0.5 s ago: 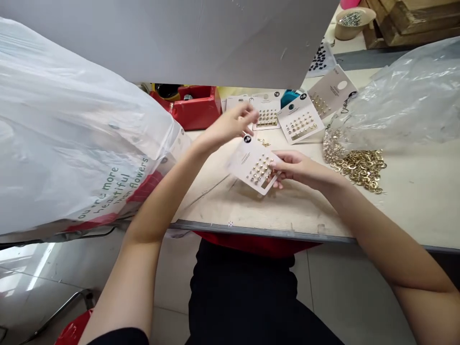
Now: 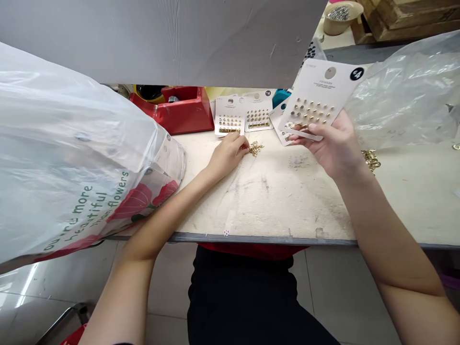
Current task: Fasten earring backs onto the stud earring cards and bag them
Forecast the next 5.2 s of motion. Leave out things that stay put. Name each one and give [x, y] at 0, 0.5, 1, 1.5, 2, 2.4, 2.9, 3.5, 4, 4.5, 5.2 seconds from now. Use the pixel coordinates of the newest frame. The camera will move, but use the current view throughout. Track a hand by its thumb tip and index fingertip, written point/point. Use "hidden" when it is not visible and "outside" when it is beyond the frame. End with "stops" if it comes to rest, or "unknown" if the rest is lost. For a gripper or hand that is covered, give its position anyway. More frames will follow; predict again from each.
white stud earring card: [321, 98] [387, 61] [388, 64] [361, 79] [282, 135] [277, 140] [278, 142] [270, 157] [263, 147] [208, 107] [206, 128]
left hand: [246, 149]/[246, 150] [287, 160]/[290, 158] [338, 164]/[343, 164] [293, 162]/[294, 164] [248, 152]/[249, 149] [247, 155]/[249, 154] [249, 157]/[246, 163] [255, 165]/[249, 157] [244, 152]/[238, 154] [225, 136]/[219, 131] [233, 154]/[226, 149]
right hand: [305, 128]/[315, 107] [355, 112]/[380, 81] [351, 109]/[371, 83] [333, 117]/[349, 93] [268, 155]/[266, 144] [263, 161]/[259, 152] [262, 165]/[259, 154] [262, 175]/[255, 169] [263, 172]/[262, 141] [271, 144]/[268, 145] [263, 145]/[261, 151]

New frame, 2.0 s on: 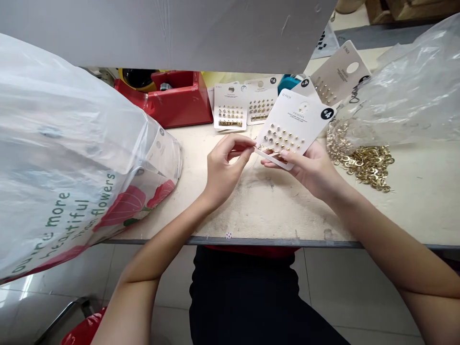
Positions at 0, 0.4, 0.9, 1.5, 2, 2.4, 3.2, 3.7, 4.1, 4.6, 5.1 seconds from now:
white stud earring card: [293, 128] [288, 135] [288, 137] [277, 153] [271, 143] [206, 95] [204, 121] [203, 121] [206, 121] [201, 128] [233, 148]
left hand: [253, 149]/[254, 146] [252, 152]/[254, 151] [253, 154]/[250, 161] [260, 162]/[254, 154] [249, 149]/[241, 151] [226, 130]/[220, 125] [234, 150]/[227, 145] [235, 153]/[228, 145] [237, 151]/[229, 147] [233, 156]/[230, 151] [249, 168]/[245, 176]
right hand: [276, 153]/[273, 139] [272, 160]/[266, 149] [269, 163]/[265, 150] [269, 174]/[260, 168] [272, 172]/[270, 136] [277, 139]/[273, 141] [267, 140]/[264, 146] [270, 144]/[268, 147] [269, 143]/[266, 148] [272, 151]/[271, 155] [247, 167]/[252, 169]

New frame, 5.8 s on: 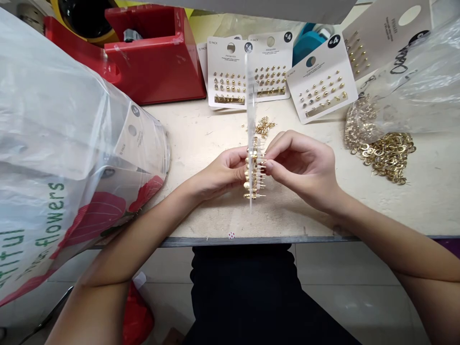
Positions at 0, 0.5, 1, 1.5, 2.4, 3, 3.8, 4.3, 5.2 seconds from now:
white stud earring card: [252, 134] [305, 137] [296, 176] [269, 193] [258, 184] [258, 193] [267, 197] [267, 190] [256, 190]
left hand: [259, 170]/[248, 170] [258, 167]/[256, 166] [264, 172]/[255, 166] [255, 166]/[254, 161] [257, 163]/[258, 154] [260, 162]/[257, 163] [258, 170]/[259, 168] [255, 166]/[252, 165] [263, 167]/[260, 158]

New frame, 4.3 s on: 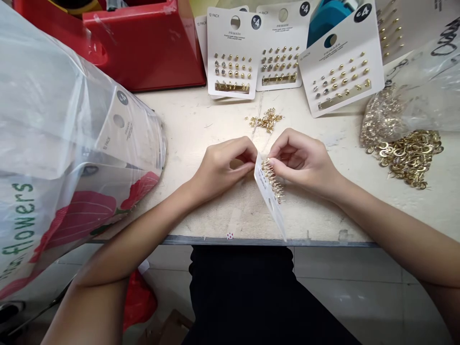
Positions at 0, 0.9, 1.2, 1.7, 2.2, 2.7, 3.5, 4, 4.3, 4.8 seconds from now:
white stud earring card: [270, 192] [258, 192] [266, 190] [258, 194] [257, 192] [260, 192] [257, 190] [270, 192] [281, 202] [272, 190]
left hand: [257, 164]/[255, 163] [267, 167]/[264, 156] [266, 170]/[264, 155] [274, 177]/[260, 158] [275, 172]/[250, 157] [272, 170]/[247, 157] [266, 163]/[257, 153] [260, 164]/[263, 161] [253, 168]/[259, 169] [268, 169]/[261, 156]
right hand: [266, 164]/[273, 162] [265, 164]/[275, 160] [261, 166]/[273, 162] [264, 165]/[270, 165] [263, 165]/[267, 165] [264, 165]/[269, 166] [266, 164]/[269, 164] [265, 168]/[270, 165] [263, 174]/[266, 171] [265, 168]/[272, 165]

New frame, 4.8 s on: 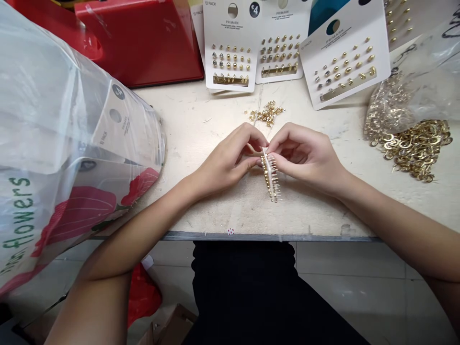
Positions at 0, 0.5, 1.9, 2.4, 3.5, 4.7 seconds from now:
white stud earring card: [272, 184] [243, 177] [244, 174] [244, 175] [244, 177] [250, 181]
left hand: [268, 163]/[261, 150] [264, 156]/[252, 156] [253, 151]/[250, 153] [254, 149]/[251, 153] [256, 148]/[252, 152] [274, 160]/[253, 160]
right hand: [264, 162]/[272, 159] [268, 159]/[269, 156] [335, 132]/[338, 138] [307, 139]/[304, 140] [291, 142]/[292, 145] [275, 153]/[278, 156]

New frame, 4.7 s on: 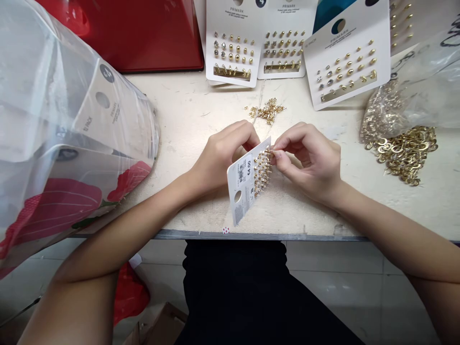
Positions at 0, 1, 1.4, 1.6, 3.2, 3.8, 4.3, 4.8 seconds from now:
white stud earring card: [249, 179] [247, 179] [248, 180] [245, 180] hidden hidden [324, 87] [324, 127]
left hand: [276, 158]/[253, 158] [272, 157]/[251, 159] [271, 159]/[251, 161] [268, 160]/[250, 161] [396, 145]/[430, 129] [258, 133]/[269, 145] [249, 128]/[247, 123] [254, 143]/[253, 140]
right hand: [275, 152]/[279, 155] [277, 149]/[278, 155] [280, 148]/[276, 159] [277, 149]/[271, 161] unknown

